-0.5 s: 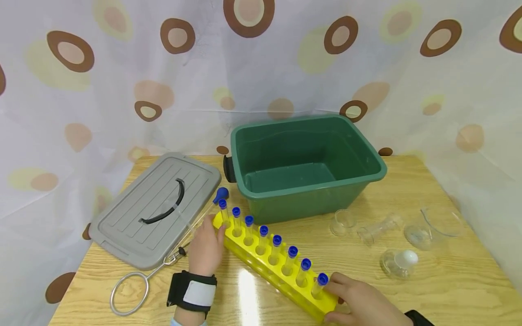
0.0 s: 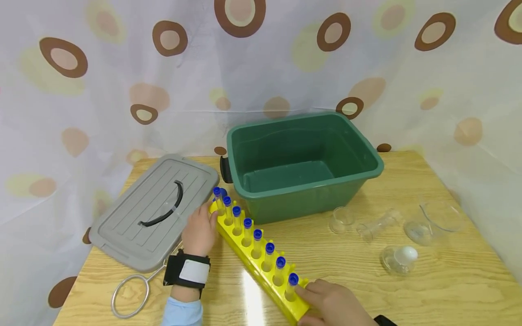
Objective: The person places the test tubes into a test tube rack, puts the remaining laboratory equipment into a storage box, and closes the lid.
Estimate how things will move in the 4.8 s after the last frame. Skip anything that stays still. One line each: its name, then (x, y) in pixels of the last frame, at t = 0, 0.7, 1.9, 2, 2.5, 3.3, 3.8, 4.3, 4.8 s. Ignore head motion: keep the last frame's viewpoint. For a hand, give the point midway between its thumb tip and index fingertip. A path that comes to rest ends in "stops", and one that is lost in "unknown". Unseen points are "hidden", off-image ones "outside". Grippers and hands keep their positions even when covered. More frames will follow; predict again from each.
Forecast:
yellow rack with blue-capped test tubes: (255, 256) (245, 246) (229, 221) (227, 218) (222, 202) (212, 198) stops
left hand: (222, 205) (222, 193) (212, 190) (210, 194) (207, 205) (241, 193) (253, 190) (252, 188) (247, 189)
right hand: (299, 298) (272, 296) (248, 269) (246, 266) (235, 247) (262, 232) (375, 164) (374, 166) unknown

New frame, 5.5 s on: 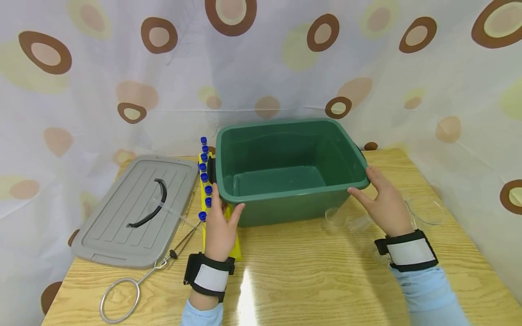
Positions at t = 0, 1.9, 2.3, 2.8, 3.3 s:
green plastic storage box: (290, 172) (292, 185) stops
large glass beaker with stirring rod: (422, 216) (422, 216) (414, 216) (412, 211) hidden
left hand: (236, 190) (235, 206) (230, 199) (230, 198) unknown
right hand: (361, 176) (420, 180) (415, 202) (418, 195) unknown

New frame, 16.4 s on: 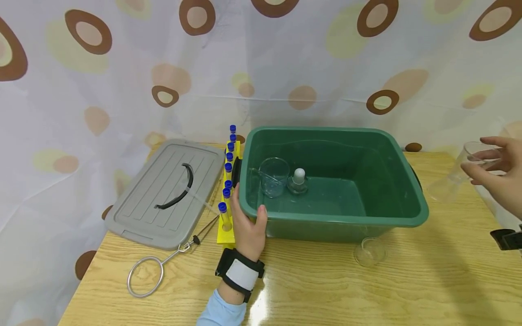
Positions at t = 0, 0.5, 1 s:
clear graduated cylinder: (458, 171) (443, 149) (383, 145)
right hand: (475, 157) (453, 128) (392, 129)

